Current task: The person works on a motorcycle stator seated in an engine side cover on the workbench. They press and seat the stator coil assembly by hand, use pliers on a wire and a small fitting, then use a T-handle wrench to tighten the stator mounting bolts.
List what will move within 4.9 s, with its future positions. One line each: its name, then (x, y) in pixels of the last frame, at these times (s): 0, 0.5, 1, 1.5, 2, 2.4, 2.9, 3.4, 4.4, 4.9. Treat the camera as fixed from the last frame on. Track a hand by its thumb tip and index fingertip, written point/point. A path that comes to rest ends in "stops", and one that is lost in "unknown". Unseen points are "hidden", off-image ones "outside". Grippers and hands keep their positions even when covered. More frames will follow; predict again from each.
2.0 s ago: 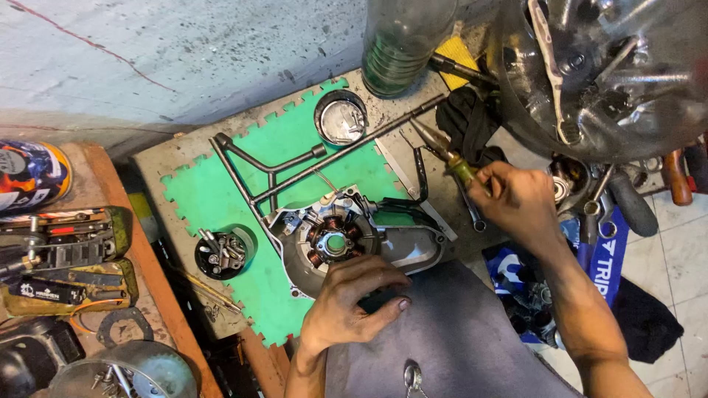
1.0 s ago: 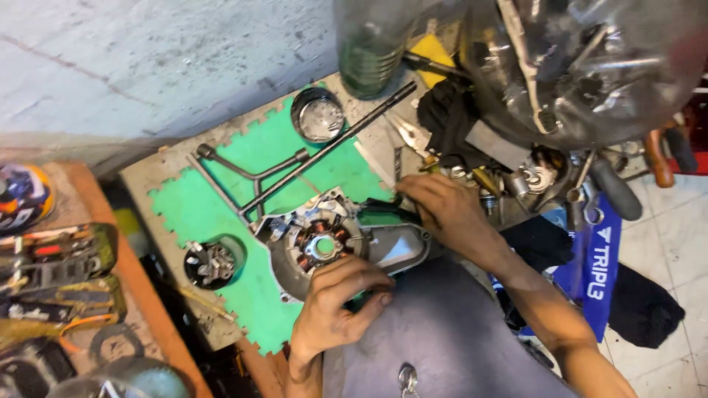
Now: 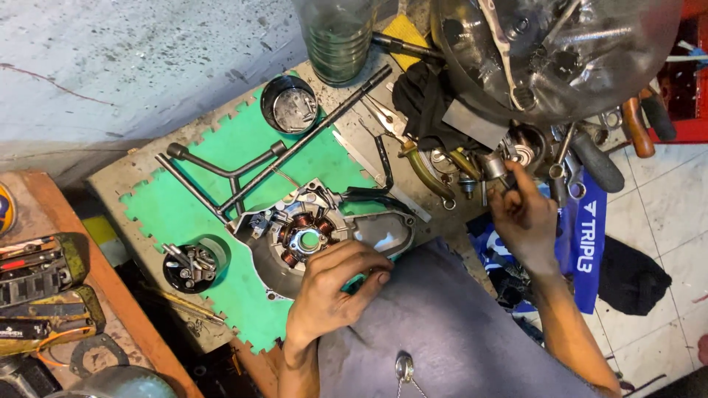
engine side cover with stator: (321, 239) (321, 239) (321, 239) (321, 239) (321, 239) (321, 239) (330, 237) (313, 245) (288, 265) (288, 265)
long white plastic strip: (374, 175) (374, 175) (374, 175) (374, 175) (392, 169) (352, 178) hidden hidden hidden hidden
left hand: (385, 276)/(386, 266) (384, 275)/(385, 265) (386, 278)/(388, 265) (384, 278)/(384, 267) (383, 279)/(384, 268) (347, 284)/(344, 272) (265, 281)/(256, 277) (154, 284)/(56, 312) (185, 321)/(154, 324) (214, 304)/(149, 322)
right hand: (493, 194)/(504, 164) (522, 173)/(526, 171) (455, 210)/(461, 191) (426, 230)/(431, 204) (456, 196)/(465, 187) (446, 190)/(448, 191) (325, 224)/(318, 213) (298, 251)/(287, 240) (289, 256)/(275, 250) (291, 253)/(278, 246)

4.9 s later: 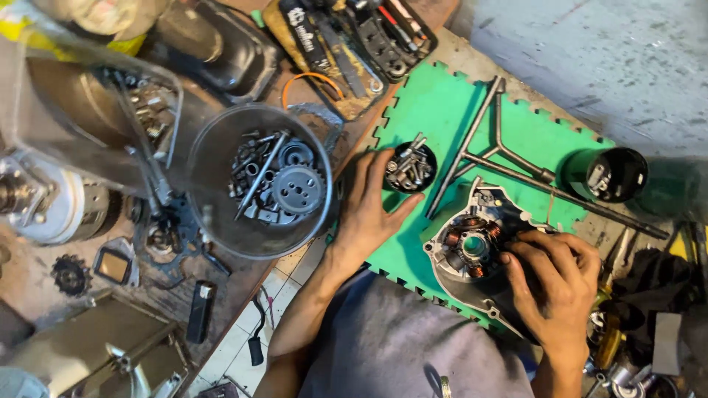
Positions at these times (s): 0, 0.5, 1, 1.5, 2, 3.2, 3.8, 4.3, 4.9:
long steel stud: (260, 177) (260, 177) (260, 177) (273, 177) (280, 190) stops
left hand: (418, 197)/(389, 148) (317, 231)/(318, 222) (253, 201)/(235, 174) (245, 200)/(235, 191) (176, 276)/(181, 262) (213, 233)/(217, 230) (402, 114)/(364, 71) (395, 97)/(346, 65) (399, 93)/(340, 53)

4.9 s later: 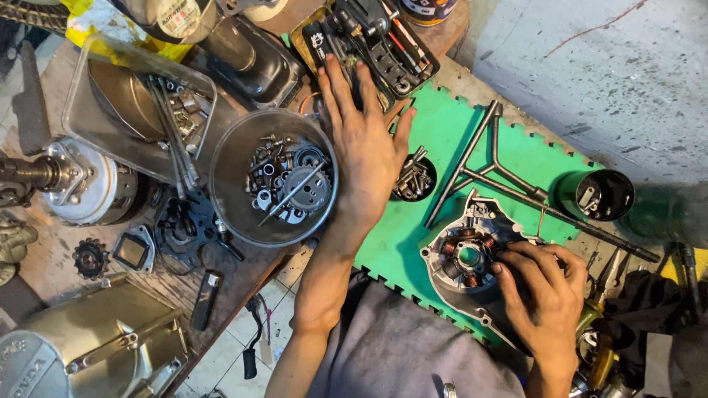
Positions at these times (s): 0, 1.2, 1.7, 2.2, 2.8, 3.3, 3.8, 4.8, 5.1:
left hand: (410, 108)/(358, 68) (403, 103)/(368, 82) (383, 112)/(373, 95) (398, 92)/(371, 64) (437, 187)/(433, 177) (468, 239)/(465, 232) (451, 222)/(454, 214) (440, 227)/(447, 224) (437, 226)/(443, 226)
right hand: (499, 268)/(505, 254) (499, 269)/(504, 253) (500, 269)/(505, 253) (499, 268)/(505, 252) (507, 274)/(516, 262) (521, 266)/(526, 258) (495, 254)/(495, 242) (474, 246)/(485, 240) (486, 249)/(486, 241)

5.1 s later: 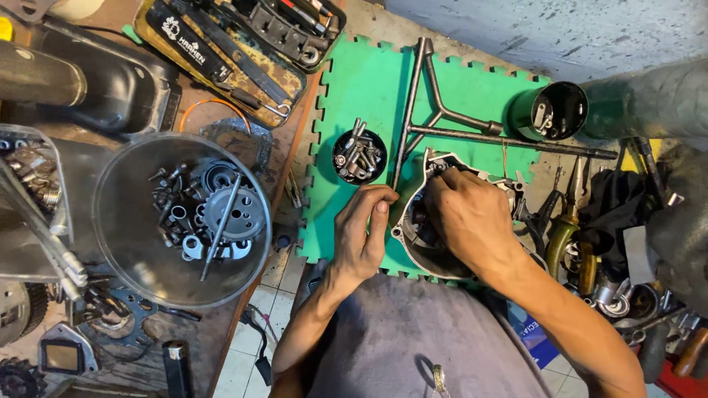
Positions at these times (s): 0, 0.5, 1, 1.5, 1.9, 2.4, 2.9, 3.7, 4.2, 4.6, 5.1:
left hand: (382, 202)/(391, 197) (381, 204)/(392, 197) (384, 207)/(393, 198) (382, 206)/(396, 199) (382, 209)/(396, 200) (388, 210)/(400, 201) (394, 210)/(400, 200) (399, 213)/(402, 200) stops
right hand: (443, 204)/(441, 195) (431, 180)/(435, 182) (443, 185)/(447, 186) (430, 183)/(438, 188) (434, 184)/(444, 196) (433, 186)/(437, 188) (449, 192)/(448, 181) (440, 181)/(441, 187) (443, 184)/(450, 185) (440, 186)/(448, 190) (437, 182)/(443, 184)

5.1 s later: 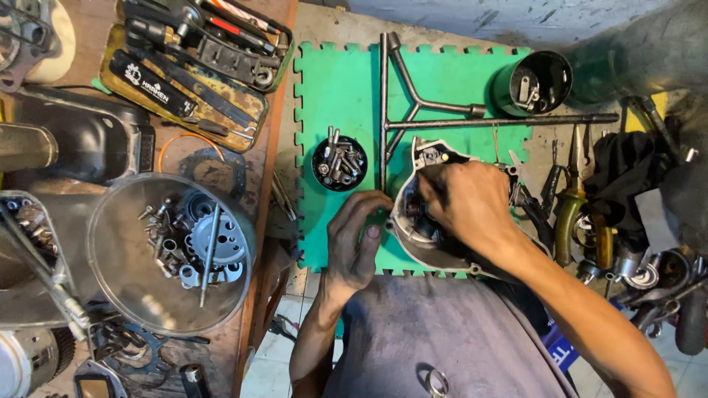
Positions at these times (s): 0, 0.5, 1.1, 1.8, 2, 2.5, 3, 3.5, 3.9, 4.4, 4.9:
engine side cover with stator: (448, 210) (449, 212) (450, 215) (449, 215) (448, 217) (451, 218) (461, 221) stops
left hand: (378, 223)/(387, 204) (379, 223)/(386, 205) (379, 227)/(387, 208) (381, 227)/(388, 206) (380, 228)/(388, 206) (382, 225)/(387, 207) (409, 214)/(407, 189) (402, 216)/(403, 189) stops
right hand: (421, 182)/(429, 183) (424, 187)/(432, 187) (421, 190)/(427, 190) (427, 193)/(433, 193) (426, 200)/(427, 197) (463, 194)/(459, 187) (436, 195)/(439, 184) (433, 195)/(443, 196) stops

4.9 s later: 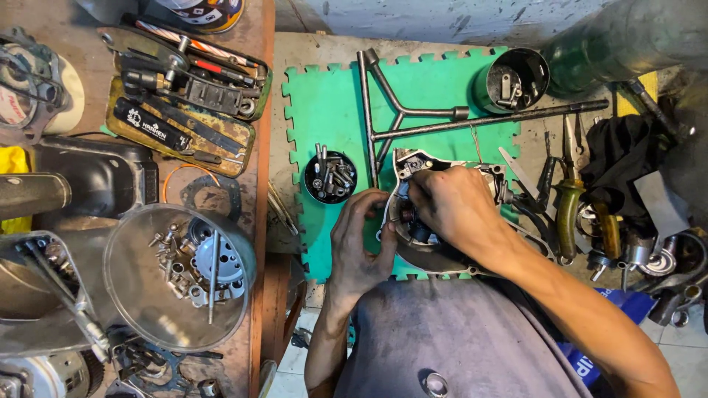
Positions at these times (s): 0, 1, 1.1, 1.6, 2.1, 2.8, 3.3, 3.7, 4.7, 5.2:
engine side cover with stator: (446, 216) (451, 216) (451, 216) (453, 221) (468, 226) (526, 242) (473, 228) (466, 221) stops
small thin metal tool: hidden (491, 183) (553, 176) hidden hidden hidden hidden hidden hidden hidden
left hand: (390, 221)/(382, 195) (374, 216)/(373, 211) (368, 213)/(369, 207) (390, 217)/(381, 200) (403, 238)/(392, 205) (435, 273)/(414, 221) (405, 226)/(401, 190) (394, 209)/(404, 169) (388, 215)/(383, 208) (388, 216)/(385, 210)
right hand: (412, 193)/(423, 194) (511, 182)/(512, 175) (566, 177)/(567, 176) (553, 190)/(557, 181) (544, 227)/(568, 204) (652, 241)/(679, 236) (555, 242)/(568, 240) (532, 247)/(545, 239) (547, 92)/(542, 92) (517, 80)/(513, 72)

